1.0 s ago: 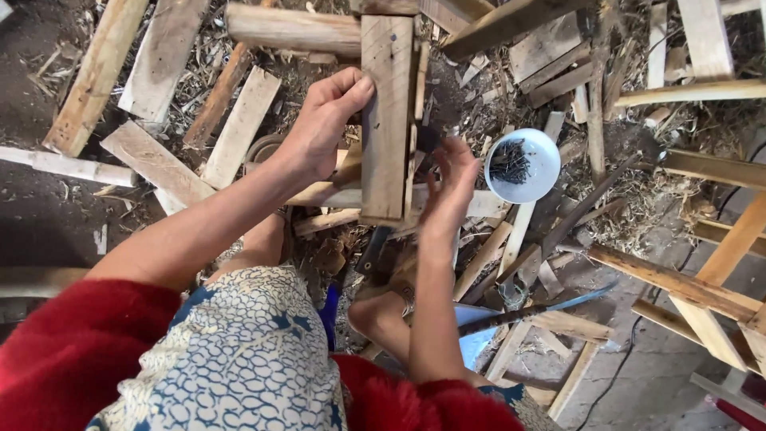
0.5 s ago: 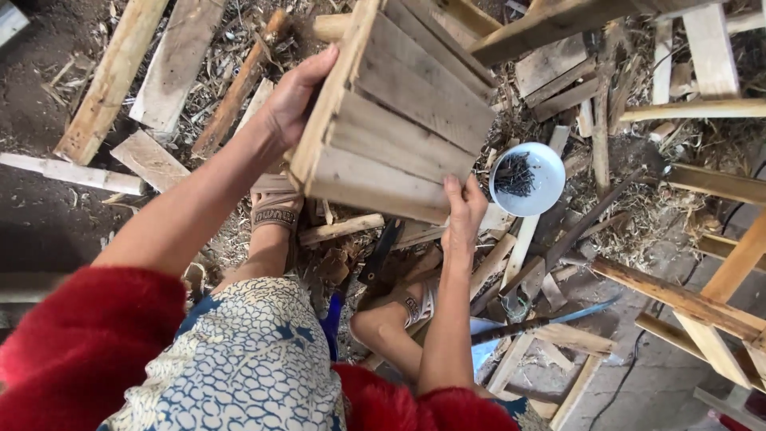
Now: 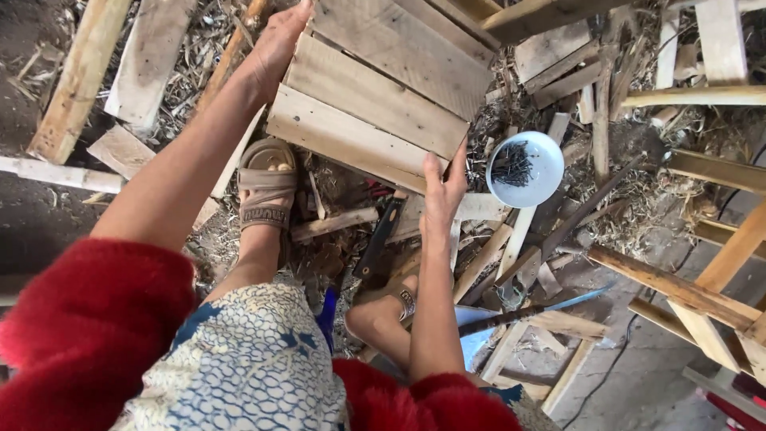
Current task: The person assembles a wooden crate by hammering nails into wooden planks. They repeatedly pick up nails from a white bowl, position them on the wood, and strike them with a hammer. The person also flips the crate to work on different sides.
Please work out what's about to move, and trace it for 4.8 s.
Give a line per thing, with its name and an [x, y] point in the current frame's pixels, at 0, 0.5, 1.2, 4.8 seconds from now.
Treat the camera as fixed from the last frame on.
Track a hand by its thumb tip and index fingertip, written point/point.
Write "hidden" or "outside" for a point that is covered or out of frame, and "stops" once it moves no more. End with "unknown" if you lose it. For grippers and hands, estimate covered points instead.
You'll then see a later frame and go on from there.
slatted wooden crate: [381, 86] [383, 90] [396, 90] [387, 97]
left hand: [313, 6]/[340, 21] [332, 23]/[332, 8] [401, 76]/[403, 16] [373, 39]/[398, 6]
right hand: [429, 157]/[465, 142] [455, 137]/[485, 117] [455, 139]/[478, 118] [468, 88]/[486, 76]

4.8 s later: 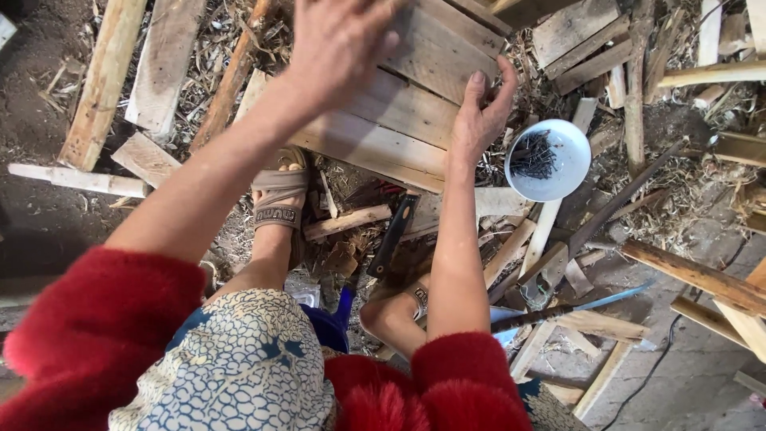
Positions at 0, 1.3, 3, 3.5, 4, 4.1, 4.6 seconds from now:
slatted wooden crate: [393, 90] [404, 87] [402, 8] outside outside [382, 18] [390, 70]
claw hammer with black grip: [397, 219] [397, 219] hidden hidden [505, 160] [506, 186] [482, 179]
left hand: [374, 29]/outside [403, 52]/[415, 0] [360, 53]/[357, 15] outside [319, 10]/outside [355, 4]/outside [394, 6]/outside
right hand: [479, 74]/[500, 60] [495, 93]/[504, 75] [285, 63]/[305, 46] [258, 2]/outside [525, 88]/[525, 88] [536, 115]/[522, 118] [508, 145]/[486, 146]

